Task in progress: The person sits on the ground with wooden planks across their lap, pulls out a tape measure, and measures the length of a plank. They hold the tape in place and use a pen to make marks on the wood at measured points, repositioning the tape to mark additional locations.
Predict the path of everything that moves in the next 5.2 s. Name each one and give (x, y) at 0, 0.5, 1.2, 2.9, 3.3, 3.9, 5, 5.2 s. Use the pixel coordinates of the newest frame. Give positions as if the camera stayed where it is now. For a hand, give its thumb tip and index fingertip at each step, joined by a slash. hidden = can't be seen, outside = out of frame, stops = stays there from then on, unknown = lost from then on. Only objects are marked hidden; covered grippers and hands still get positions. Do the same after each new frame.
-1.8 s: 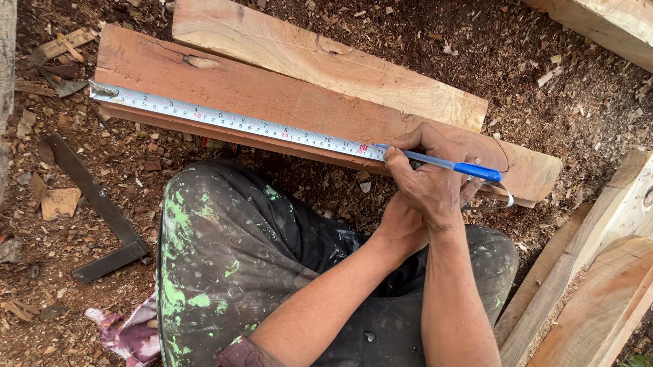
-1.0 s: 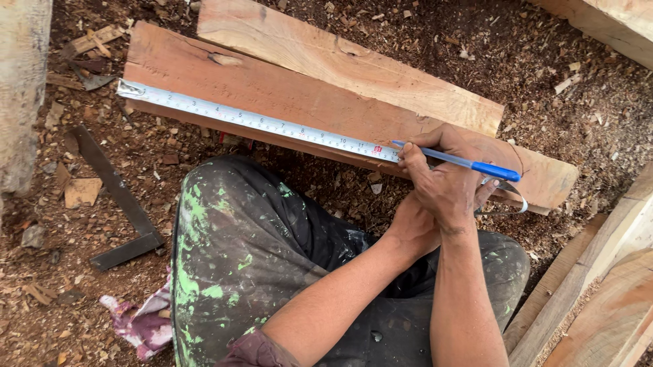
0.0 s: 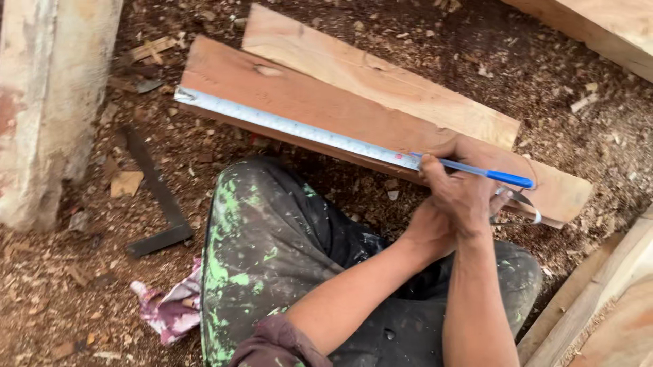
tape measure with black and red case: (332, 140) (335, 136) (370, 114) outside outside (271, 236) (386, 145) (375, 150)
blue ballpoint pen: (473, 170) (526, 188) (486, 196) hidden hidden (457, 274) (504, 198) (488, 204)
left hand: (479, 215)/(502, 191) (479, 212)/(497, 185) (442, 185)/(491, 165) outside unknown
right hand: (428, 154)/(432, 155) (504, 148)/(495, 140) (493, 196)/(509, 191) unknown

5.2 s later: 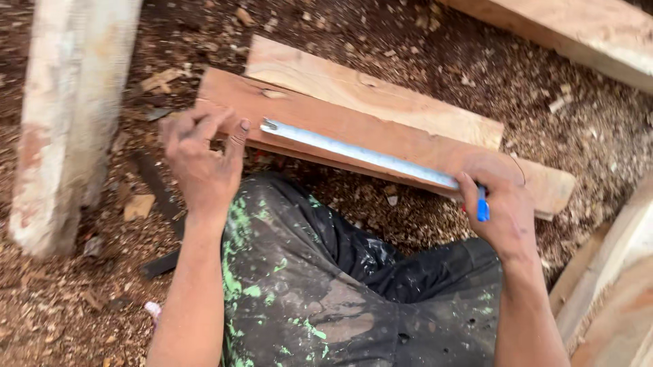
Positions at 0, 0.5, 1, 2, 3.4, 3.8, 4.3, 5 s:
tape measure with black and red case: (372, 159) (359, 167) (360, 170) (345, 153) (337, 152) (335, 152) (340, 152) (347, 151)
blue ballpoint pen: (482, 202) (455, 194) (460, 195) (444, 190) (441, 191) (437, 191) (433, 191) (443, 187)
left hand: (247, 121)/(228, 112) (245, 124)/(226, 136) (233, 139)/(201, 147) (188, 106)/(186, 106) (314, 214)/(331, 151) (300, 198)/(320, 145) (290, 197)/(311, 146) (293, 190)/(339, 160)
right hand: (461, 175)/(464, 185) (443, 168)/(460, 180) (450, 172)/(463, 182) (427, 179)/(445, 181) (422, 176)/(435, 177) (420, 177)/(434, 179) (418, 178)/(435, 181) (420, 184)/(445, 180)

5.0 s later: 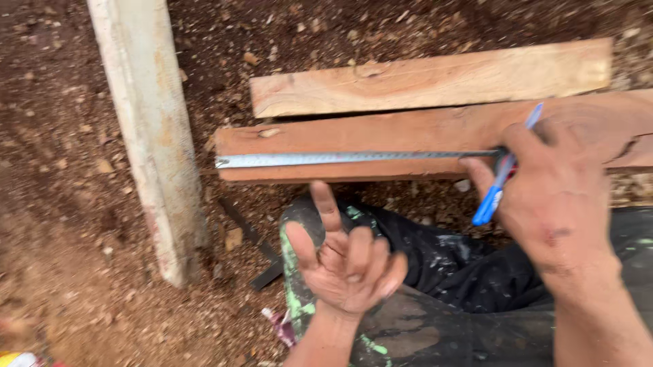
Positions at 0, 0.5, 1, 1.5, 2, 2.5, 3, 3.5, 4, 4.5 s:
tape measure with black and red case: (367, 156) (374, 174) (380, 159) (387, 160) (390, 164) (393, 154) (497, 131) (483, 131) (485, 136) (472, 134)
blue ballpoint pen: (507, 166) (574, 176) (622, 160) (486, 165) (523, 168) (486, 182) (346, 141) (344, 149) (328, 146) (329, 130)
left hand: (288, 228)/(321, 189) (495, 171)/(508, 160) (523, 152)/(552, 162) (541, 159)/(544, 180) (557, 168)/(556, 189) (553, 168)/(532, 161) (590, 141)/(599, 148) (598, 130)/(629, 153) (590, 128)/(625, 145) (588, 131)/(622, 154)
right hand: (470, 170)/(509, 155) (511, 186)/(545, 146) (537, 153)/(582, 123) (435, 149)/(433, 131) (463, 152)/(464, 141) (425, 176)/(422, 155) (307, 141)/(312, 132) (307, 146)/(309, 137) (294, 153)/(293, 140) (290, 141)/(294, 137)

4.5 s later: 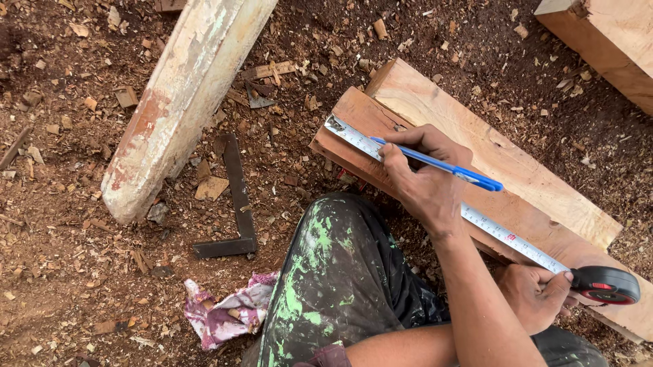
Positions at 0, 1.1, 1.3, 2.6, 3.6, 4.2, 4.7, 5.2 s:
tape measure with black and red case: (482, 221) (412, 196) (415, 197) (415, 203) (451, 207) (468, 208) (457, 204) (490, 255)
blue ballpoint pen: (439, 164) (566, 241) (595, 284) (568, 272) hidden (614, 312) (605, 303) (604, 323)
left hand: (573, 273)/(575, 295) (542, 283)/(538, 291) (535, 283)/(535, 283) (540, 286)/(524, 281) (552, 273)/(548, 281) (550, 268)/(544, 281) (550, 292)/(544, 288) (474, 259)/(487, 245)
right hand: (387, 144)/(388, 141) (503, 204)/(505, 192) (544, 241)/(545, 234) (519, 237)/(521, 234) (573, 273)/(593, 259) (557, 275)/(592, 284) (565, 276)/(595, 275) (552, 290)/(588, 290)

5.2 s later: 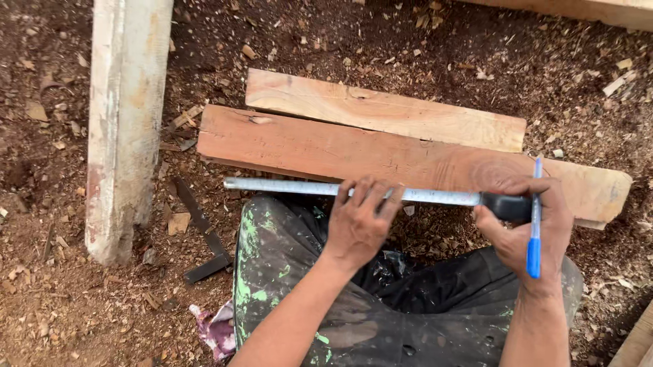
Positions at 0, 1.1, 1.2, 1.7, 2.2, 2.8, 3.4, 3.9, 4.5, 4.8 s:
tape measure with black and red case: (408, 195) (399, 174) (385, 171) (333, 157) (343, 159) (352, 163) stops
blue ballpoint pen: (536, 218) (529, 198) (515, 200) (475, 196) (492, 195) (490, 240) (453, 184) (460, 179) (439, 169) (434, 164)
left hand: (396, 203)/(401, 187) (386, 175)/(396, 145) (390, 179)/(392, 148) (379, 182)/(380, 168) (415, 208)/(419, 167) (419, 211)/(419, 171) (396, 205)/(407, 171) (391, 196)/(389, 168) (384, 199)/(385, 173) (384, 201)/(385, 178)
right hand: (479, 205)/(510, 193) (468, 188)/(480, 177) (465, 191)/(475, 176) (454, 181)/(467, 176) (448, 181)/(474, 171) (455, 192)/(432, 179) (424, 167)/(425, 152) (413, 166)/(416, 157) (392, 162)/(395, 157) (390, 161)/(392, 156)

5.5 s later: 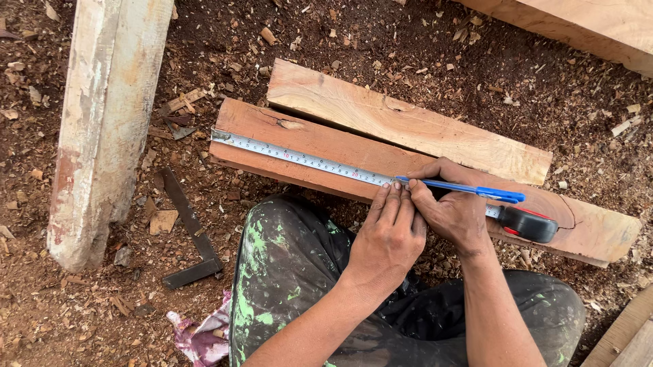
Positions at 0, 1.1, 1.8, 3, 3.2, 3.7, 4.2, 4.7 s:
tape measure with black and red case: (375, 179) (383, 176) (360, 164) (354, 161) (355, 163) (327, 150) (363, 166) (325, 151)
blue ballpoint pen: (460, 188) (473, 180) (379, 132) (364, 126) (361, 128) (331, 159) (368, 146) (359, 152)
left hand: (406, 220)/(410, 198) (414, 218)/(417, 199) (432, 227)/(431, 203) (424, 226)/(423, 215) (424, 224)/(423, 215) (427, 227)/(431, 204) (423, 226)/(423, 210) (422, 227)/(426, 211)
right hand: (415, 179)/(416, 175) (423, 175)/(423, 169) (326, 146)/(326, 134) (322, 141)/(323, 137) (311, 140)/(314, 132) (302, 154)/(281, 149) (335, 132)/(323, 117) (319, 151)/(322, 145)

